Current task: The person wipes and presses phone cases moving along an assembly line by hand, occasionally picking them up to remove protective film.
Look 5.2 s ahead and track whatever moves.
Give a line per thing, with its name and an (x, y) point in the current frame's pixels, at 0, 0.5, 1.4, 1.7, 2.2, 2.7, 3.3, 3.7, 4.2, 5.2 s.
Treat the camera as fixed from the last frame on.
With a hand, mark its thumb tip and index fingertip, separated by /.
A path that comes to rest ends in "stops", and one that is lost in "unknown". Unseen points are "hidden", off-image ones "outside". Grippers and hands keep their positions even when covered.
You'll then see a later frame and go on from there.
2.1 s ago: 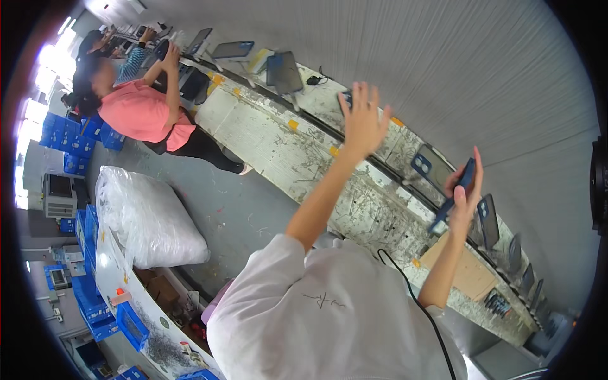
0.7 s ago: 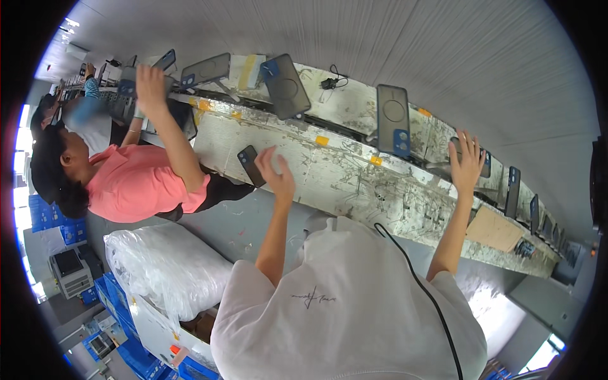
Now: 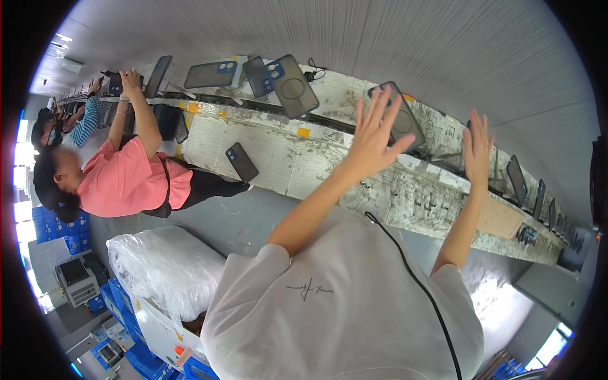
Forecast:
left hand: (413, 144)/(397, 97) (325, 129)/(316, 119) (362, 179)/(367, 174) (340, 143)/(344, 136) (432, 137)/(426, 99) (336, 133)/(333, 123) (414, 159)/(405, 125) (318, 113)/(310, 98) (410, 144)/(416, 116) (417, 125)/(415, 93)
right hand: (464, 129)/(472, 112) (379, 110)/(395, 84) (347, 107)/(347, 83) (409, 127)/(412, 103) (416, 134)/(422, 106) (389, 122)/(406, 102) (377, 127)/(379, 105) (372, 113)/(392, 94) (449, 129)/(464, 109) (464, 136)/(475, 120)

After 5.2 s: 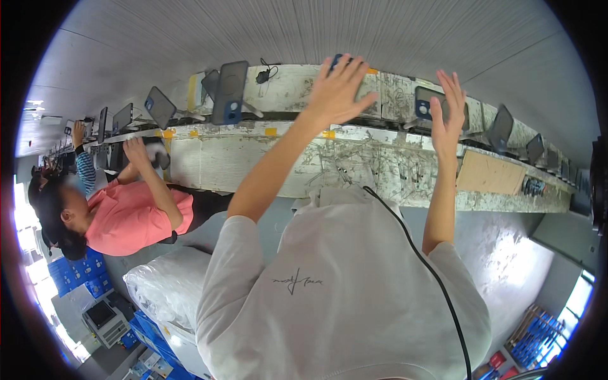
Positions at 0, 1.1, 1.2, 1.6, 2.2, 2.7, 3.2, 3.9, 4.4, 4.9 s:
translucent phone case with blue trim: hidden hidden hidden hidden hidden (250, 92) (350, 97) (466, 121) (516, 139) (539, 148)
left hand: (373, 96)/(364, 64) (379, 123)/(344, 68) (387, 135)/(368, 85) (308, 147)/(305, 140) (385, 115)/(359, 66) (291, 135)/(287, 124) (376, 108)/(347, 75) (438, 112)/(442, 106) (498, 134)/(504, 128) (525, 147)/(529, 142)
right hand: (426, 95)/(435, 75) (414, 87)/(417, 58) (355, 96)/(357, 63) (311, 101)/(343, 68) (412, 101)/(429, 79) (324, 87)/(359, 67) (417, 90)/(443, 75) (449, 133)/(460, 102) (502, 147)/(515, 128) (528, 162)/(537, 138)

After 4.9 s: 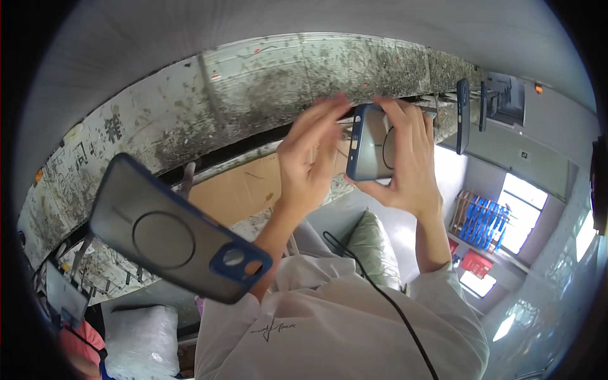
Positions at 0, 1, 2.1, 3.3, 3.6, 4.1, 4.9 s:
left hand: (335, 128)/(347, 109) (399, 213)/(421, 189) (388, 199)/(405, 172) (117, 307)/(82, 293) (216, 309)/(175, 302) unknown
right hand: (346, 177)/(378, 94) (408, 246)/(456, 191) (253, 299)/(232, 178) (213, 231)/(219, 105) unknown

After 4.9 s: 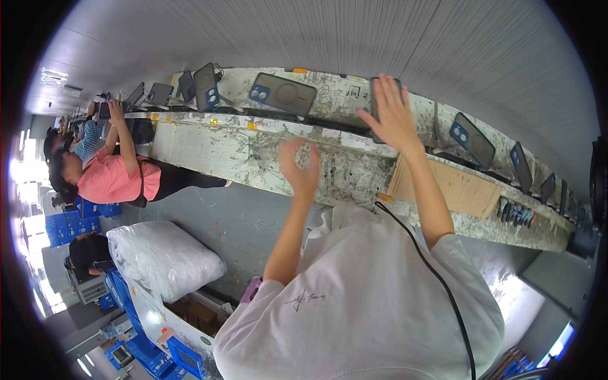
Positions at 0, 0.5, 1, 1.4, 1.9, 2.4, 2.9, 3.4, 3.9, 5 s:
left hand: (314, 150)/(305, 139) (409, 116)/(360, 82) (298, 104)/(271, 94) (384, 100)/(331, 76) (289, 174)/(292, 171) (274, 89)/(245, 67) (317, 176)/(322, 166) (242, 106)/(226, 83) (329, 141)/(316, 97) (321, 139)/(317, 113)
right hand: (359, 112)/(379, 80) (380, 113)/(387, 77) (358, 105)/(358, 80) (398, 99)/(388, 71) (317, 104)/(329, 80) (314, 91)/(346, 77) (358, 98)/(362, 88) (311, 101)/(337, 82) (286, 105)/(289, 81) (265, 105)/(260, 87)

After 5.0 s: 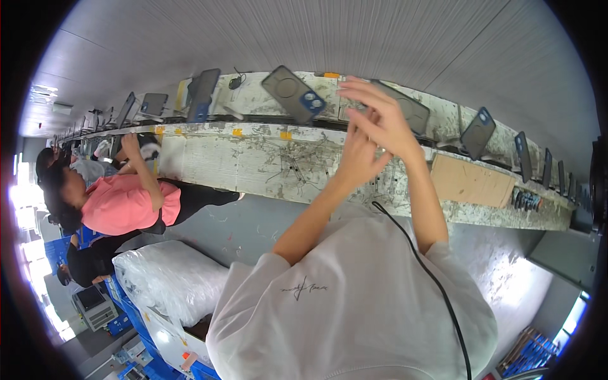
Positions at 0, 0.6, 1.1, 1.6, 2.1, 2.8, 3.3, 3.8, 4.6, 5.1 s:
left hand: (393, 150)/(389, 123) (335, 95)/(331, 68) (393, 170)/(400, 153) (309, 93)/(303, 72) (404, 116)/(393, 84) (351, 94)/(347, 78) (403, 180)/(406, 173) (337, 93)/(339, 67) (363, 172)/(368, 170) (392, 127)/(386, 78)
right hand: (348, 115)/(340, 94) (399, 113)/(408, 85) (326, 108)/(320, 85) (387, 107)/(383, 90) (416, 97)/(408, 88) (400, 113)/(433, 93) (356, 112)/(355, 85) (396, 120)/(421, 89) (345, 95)/(375, 74) (455, 107)/(469, 97)

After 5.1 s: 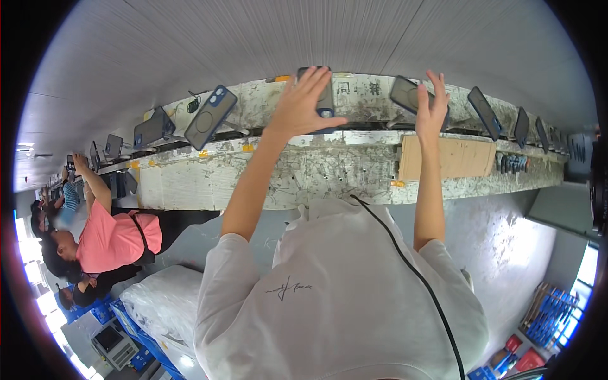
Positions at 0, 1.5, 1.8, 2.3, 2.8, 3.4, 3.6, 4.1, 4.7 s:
left hand: (344, 121)/(329, 72) (318, 178)/(320, 169) (281, 116)/(251, 79) (355, 152)/(344, 127) (263, 112)/(242, 98) (357, 170)/(358, 162) (319, 182)/(320, 181) (323, 98)/(322, 79) (308, 177)/(310, 172)
right hand: (407, 87)/(423, 73) (284, 109)/(271, 91) (346, 103)/(337, 83) (311, 104)/(303, 80) (335, 105)/(327, 85) (296, 106)/(288, 83) (275, 112)/(269, 90) (391, 102)/(393, 83) (293, 104)/(295, 75)

